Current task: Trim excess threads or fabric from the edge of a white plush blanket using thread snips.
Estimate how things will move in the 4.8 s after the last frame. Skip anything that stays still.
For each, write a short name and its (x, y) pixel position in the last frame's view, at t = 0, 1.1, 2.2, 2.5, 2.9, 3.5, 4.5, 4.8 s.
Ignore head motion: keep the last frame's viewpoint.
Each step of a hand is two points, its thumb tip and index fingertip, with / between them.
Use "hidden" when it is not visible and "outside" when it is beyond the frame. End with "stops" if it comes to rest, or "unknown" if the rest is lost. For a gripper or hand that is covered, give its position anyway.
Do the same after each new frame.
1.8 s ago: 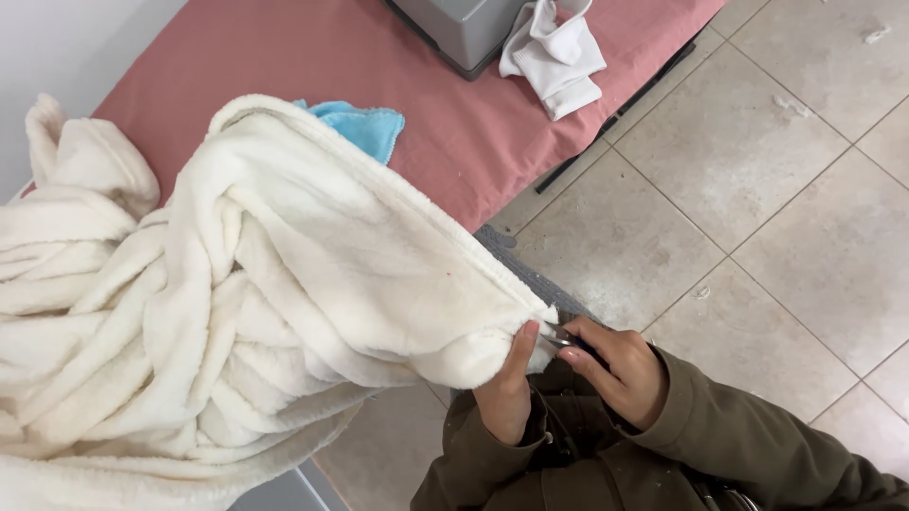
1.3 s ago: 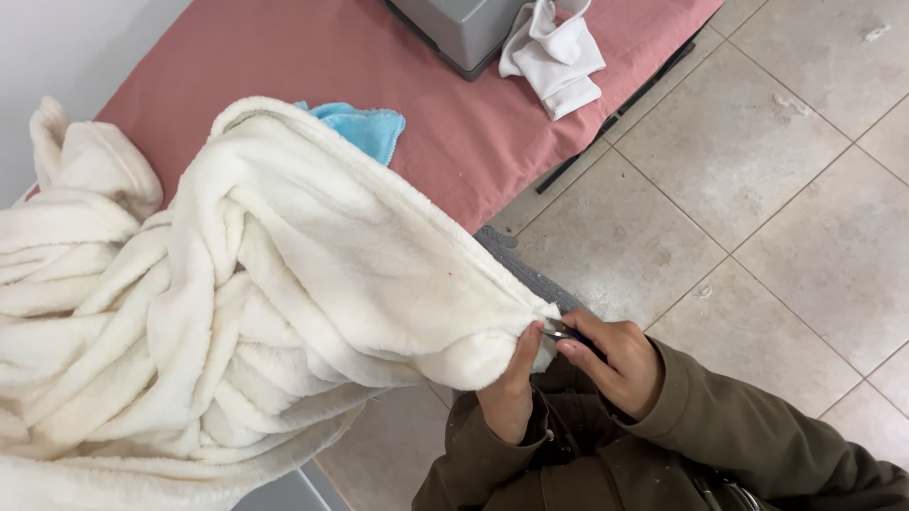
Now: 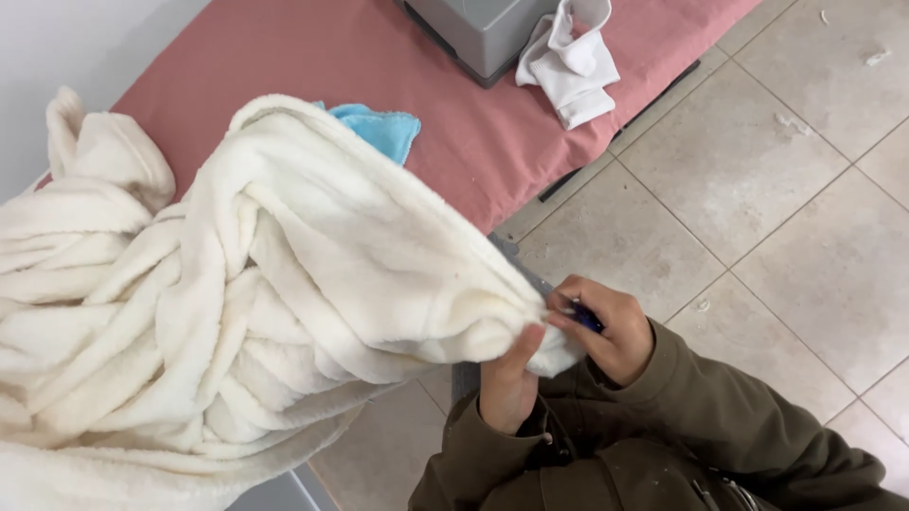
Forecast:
blue-handled thread snips: (579, 314) (571, 334) (578, 332) (584, 337) (566, 305) (573, 309) (568, 336) (567, 326)
left hand: (532, 332)/(529, 301) (534, 330)/(537, 317) (535, 335)/(531, 316) (531, 331)/(532, 321) (531, 331)/(526, 304) (524, 324)/(519, 303) (526, 332)/(532, 318) (530, 333)/(535, 314)
right hand: (557, 319)/(559, 311) (562, 348)/(562, 332) (565, 337)/(562, 339) (571, 347)/(569, 335) (545, 319)/(546, 303) (550, 313)/(552, 307) (552, 346)/(551, 329) (555, 332)/(555, 346)

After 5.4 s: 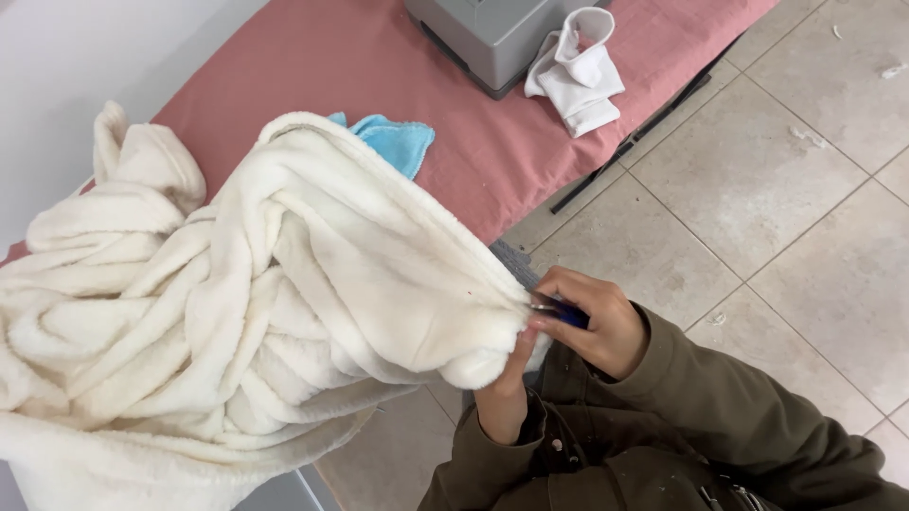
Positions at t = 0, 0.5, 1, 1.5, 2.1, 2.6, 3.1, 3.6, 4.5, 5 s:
blue-handled thread snips: (555, 309) (568, 292) (566, 298) (586, 335) (562, 333) (567, 332) (561, 327) (571, 333) (559, 300) (561, 307)
left hand: (529, 331)/(527, 310) (519, 330)/(519, 297) (525, 330)/(521, 312) (526, 328)/(522, 320) (524, 331)/(528, 317) (529, 334)/(529, 318) (534, 334)/(530, 312) (527, 336)/(519, 313) (525, 333)/(520, 312) (512, 326)/(507, 296)
right hand: (535, 324)/(543, 301) (547, 301)/(546, 303) (547, 308)/(547, 308) (573, 339)/(563, 319) (551, 346)/(545, 331) (557, 337)/(554, 349) (555, 331)/(559, 351) (561, 340)/(562, 356) (533, 318)/(535, 307) (537, 315)/(539, 308)

